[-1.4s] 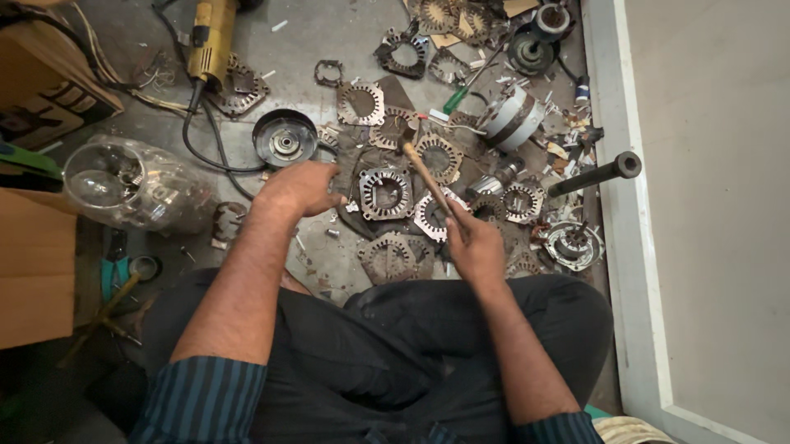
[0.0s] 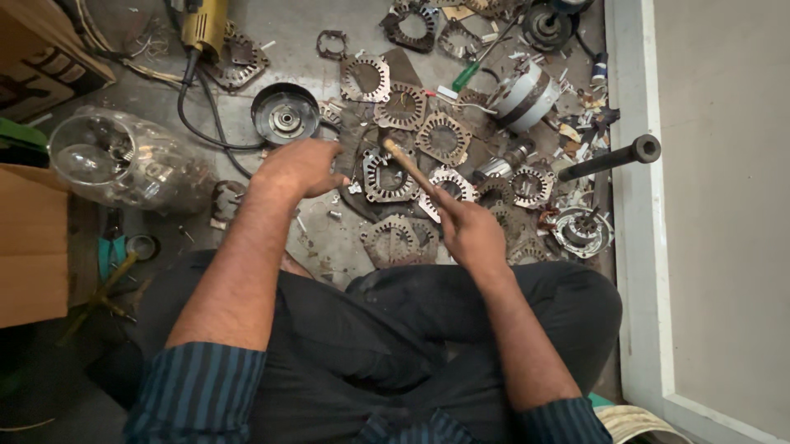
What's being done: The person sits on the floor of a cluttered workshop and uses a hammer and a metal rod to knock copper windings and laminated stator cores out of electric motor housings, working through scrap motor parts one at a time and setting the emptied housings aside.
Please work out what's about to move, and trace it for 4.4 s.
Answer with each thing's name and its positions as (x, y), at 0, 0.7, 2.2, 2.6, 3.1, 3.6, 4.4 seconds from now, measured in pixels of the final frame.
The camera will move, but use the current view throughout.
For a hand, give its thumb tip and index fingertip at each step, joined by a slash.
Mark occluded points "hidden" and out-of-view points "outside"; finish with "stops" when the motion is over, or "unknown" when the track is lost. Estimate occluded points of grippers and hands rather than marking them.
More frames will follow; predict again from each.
wooden-handled hammer: (413, 171) (422, 157) (422, 170) (424, 169) (425, 174) (433, 149) (437, 154)
right hand: (441, 210)/(438, 188) (451, 206)/(451, 183) (450, 208)/(452, 189) (454, 208)/(455, 190) (457, 209)/(459, 189) (463, 200)/(466, 180) (470, 203)/(472, 184)

